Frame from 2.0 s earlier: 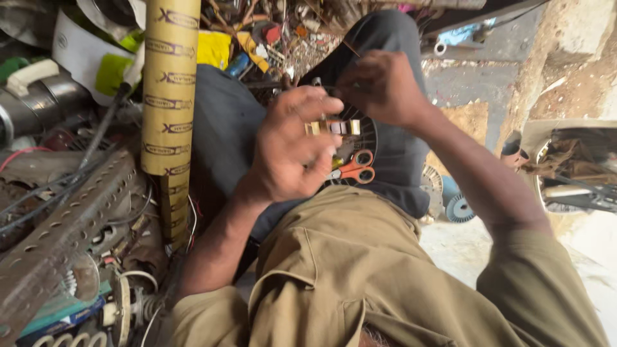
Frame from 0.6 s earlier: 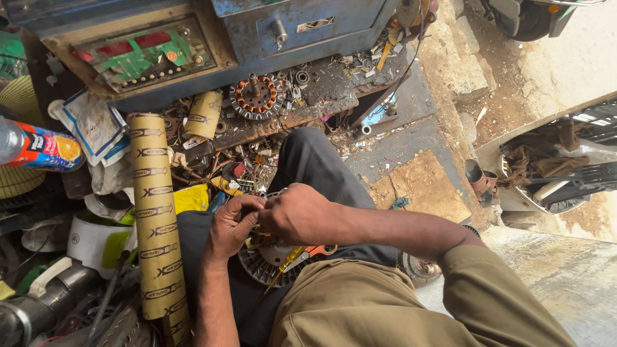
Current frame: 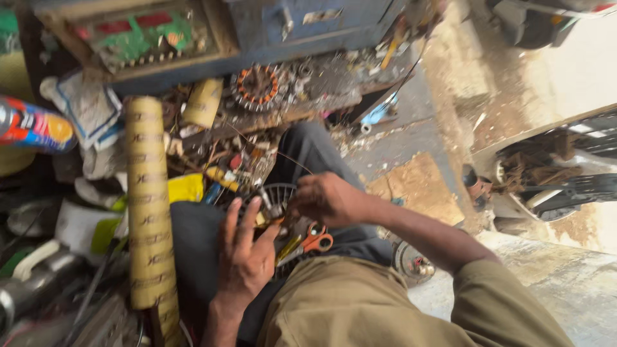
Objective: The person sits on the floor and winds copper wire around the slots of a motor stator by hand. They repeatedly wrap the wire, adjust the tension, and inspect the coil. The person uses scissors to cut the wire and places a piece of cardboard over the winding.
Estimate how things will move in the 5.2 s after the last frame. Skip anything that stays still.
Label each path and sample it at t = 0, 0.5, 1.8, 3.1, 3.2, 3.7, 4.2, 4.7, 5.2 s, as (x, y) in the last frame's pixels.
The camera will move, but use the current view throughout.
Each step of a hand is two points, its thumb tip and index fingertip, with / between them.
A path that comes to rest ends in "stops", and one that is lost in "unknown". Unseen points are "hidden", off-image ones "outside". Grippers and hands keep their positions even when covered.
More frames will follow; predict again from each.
thin copper wire: (292, 161) (253, 163) (257, 180) (284, 185) (281, 182) (266, 167) (255, 180) (254, 161) (254, 142)
left hand: (272, 233)/(280, 218) (265, 178)/(256, 177) (264, 180)/(255, 180) (251, 184)/(251, 182) (256, 209)/(256, 207) (259, 190)/(257, 185) (262, 177)/(251, 178) (252, 173)/(247, 171) (255, 208)/(252, 205)
right hand: (305, 213)/(297, 210) (271, 173)/(266, 172) (282, 202)/(271, 199) (291, 226)/(291, 220) (301, 220)/(293, 216) (303, 225)/(307, 221) (277, 180)/(267, 174) (271, 169)/(268, 164) (265, 172)/(265, 166)

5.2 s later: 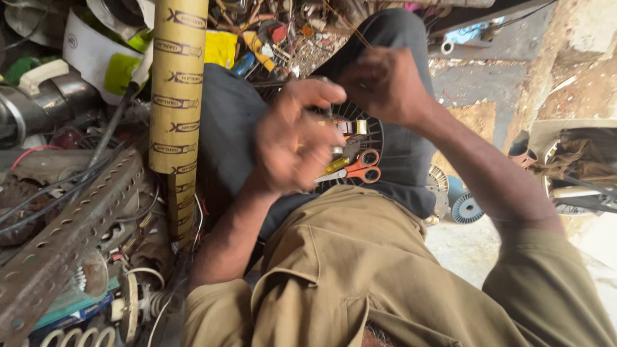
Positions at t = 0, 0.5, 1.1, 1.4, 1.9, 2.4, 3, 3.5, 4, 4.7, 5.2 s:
thin copper wire: (361, 37) (377, 38) (401, 40) (362, 93) (363, 75) hidden hidden hidden hidden hidden (359, 110)
left hand: (334, 126)/(333, 121) (335, 106)/(336, 90) (334, 150)/(340, 137) (332, 146)/(331, 139) (343, 95)/(346, 88) (352, 79)/(338, 74) (345, 78)/(336, 69) (352, 105)/(345, 97) (335, 137)/(341, 130) (332, 106)/(333, 101) (343, 147)/(342, 137)
right hand: (354, 83)/(358, 77) (423, 60)/(442, 55) (467, 185)/(472, 163) (382, 73)/(389, 72) (349, 160)/(357, 153) (351, 79)/(346, 75) (354, 68)/(359, 69) (365, 65)/(368, 62) (368, 93)/(370, 86) (353, 72)/(353, 66) (365, 107)/(369, 99)

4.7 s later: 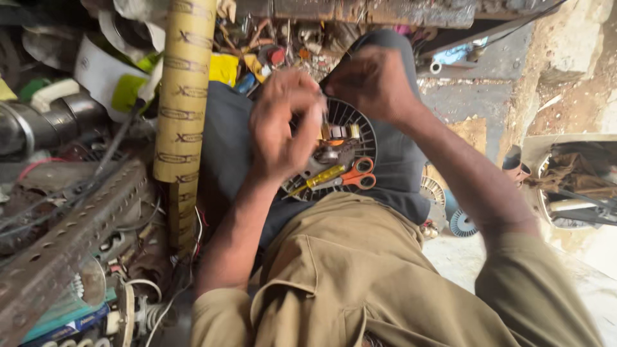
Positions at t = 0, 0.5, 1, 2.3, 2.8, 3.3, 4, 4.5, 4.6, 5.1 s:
motor stator with shaft and copper coils: (335, 133) (335, 133) (330, 130) (355, 118) (348, 116) (341, 125) (329, 129) (339, 132) stops
thin copper wire: hidden (355, 117) (359, 111) (330, 71) (330, 71) (330, 71) (330, 71) (349, 121) (349, 116) (372, 61)
left hand: (329, 113)/(330, 108) (340, 153)/(339, 143) (326, 141)/(311, 101) (316, 145)/(305, 105) (327, 129)/(310, 97) (324, 126)/(318, 118) (314, 144)/(301, 110) (328, 144)/(325, 136) (335, 133)/(330, 125) (341, 143)/(346, 138)
right hand: (349, 82)/(350, 76) (361, 115)/(365, 108) (376, 63)/(376, 70) (379, 97)/(348, 98) (358, 104)/(346, 101) (361, 116)/(344, 106) (342, 149)/(339, 123) (361, 129)/(356, 124) (355, 111)/(354, 108) (392, 168)/(384, 158)

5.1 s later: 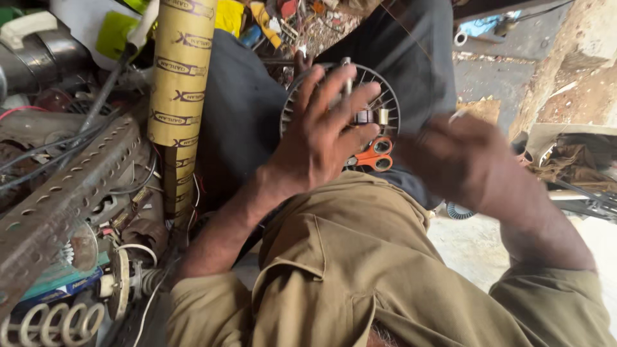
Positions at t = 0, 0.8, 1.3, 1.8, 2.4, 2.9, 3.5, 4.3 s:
thin copper wire: (406, 31) (396, 120) (370, 74) hidden hidden hidden (394, 71) hidden
left hand: (355, 128)/(361, 123) (359, 141)/(359, 134) (376, 79)/(361, 73) (370, 75)/(353, 74) (365, 79)/(357, 68) (373, 140)/(372, 132) (366, 90)/(365, 81) (351, 141)/(352, 136)
right hand: (409, 158)/(402, 147) (417, 129)/(417, 122) (374, 107)/(363, 91) (376, 63)/(379, 56) (389, 55)/(382, 49) (464, 108)/(486, 90) (360, 148)/(367, 146) (402, 109)/(413, 109)

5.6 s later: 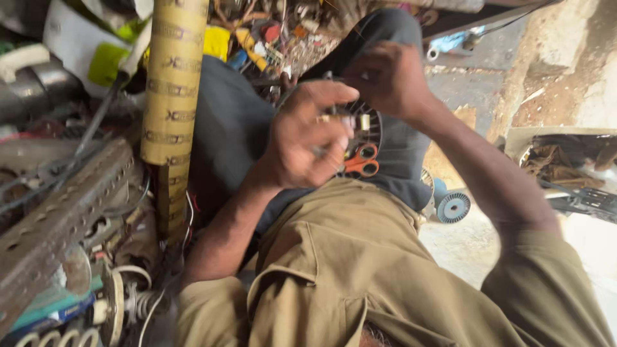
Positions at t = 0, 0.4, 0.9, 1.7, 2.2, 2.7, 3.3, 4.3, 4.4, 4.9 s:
thin copper wire: hidden (375, 42) (369, 87) (374, 114) (378, 135) (369, 48) hidden (362, 78) (376, 70) (329, 57)
left hand: (339, 128)/(339, 127) (341, 133)/(346, 128) (345, 104)/(346, 93) (347, 131)/(347, 121) (340, 133)/(347, 118) (336, 146)/(331, 142) (329, 146)/(331, 141) (341, 101)/(340, 96) (331, 117)/(334, 111) (326, 134)/(319, 85)
right hand: (362, 80)/(360, 76) (373, 154)/(375, 150) (370, 156)/(371, 157) (367, 95)/(366, 87) (375, 147)/(376, 139) (362, 108)/(360, 108) (377, 110)/(375, 108) (354, 151)/(363, 146) (373, 169)/(366, 163) (364, 46)/(366, 48)

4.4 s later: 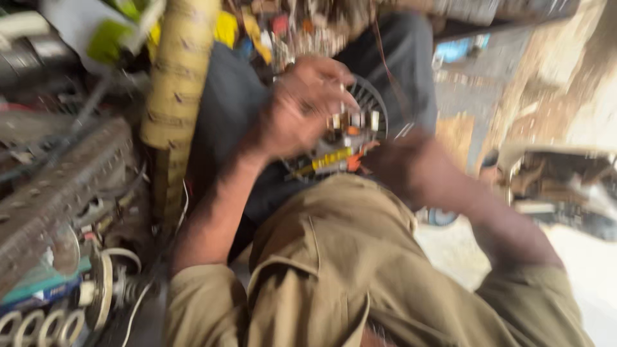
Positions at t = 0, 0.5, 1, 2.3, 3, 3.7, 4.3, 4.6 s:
motor stator with shaft and copper coils: (345, 121) (341, 124) (336, 120) (327, 119) stops
thin copper wire: (387, 67) (337, 52) (336, 36) hidden hidden hidden hidden hidden
orange-handled scissors: (354, 162) (354, 162) (354, 162) (341, 168) (348, 194) (329, 180) (327, 179) (330, 175)
small piece of tan printed cardboard: hidden hidden hidden outside (285, 127) (345, 120) stops
left hand: (336, 114)/(339, 108) (330, 131)/(326, 80) (316, 132)/(309, 99) outside (243, 154)/(227, 133) (306, 141)/(304, 122) (309, 147)/(309, 130) (314, 149)/(315, 132)
right hand: (375, 168)/(369, 162) (373, 42)/(375, 45) (332, 133)/(335, 110) (360, 185)/(341, 165) (359, 218)/(338, 176) (337, 210)/(322, 166) (334, 205)/(321, 164) (335, 199)/(324, 162)

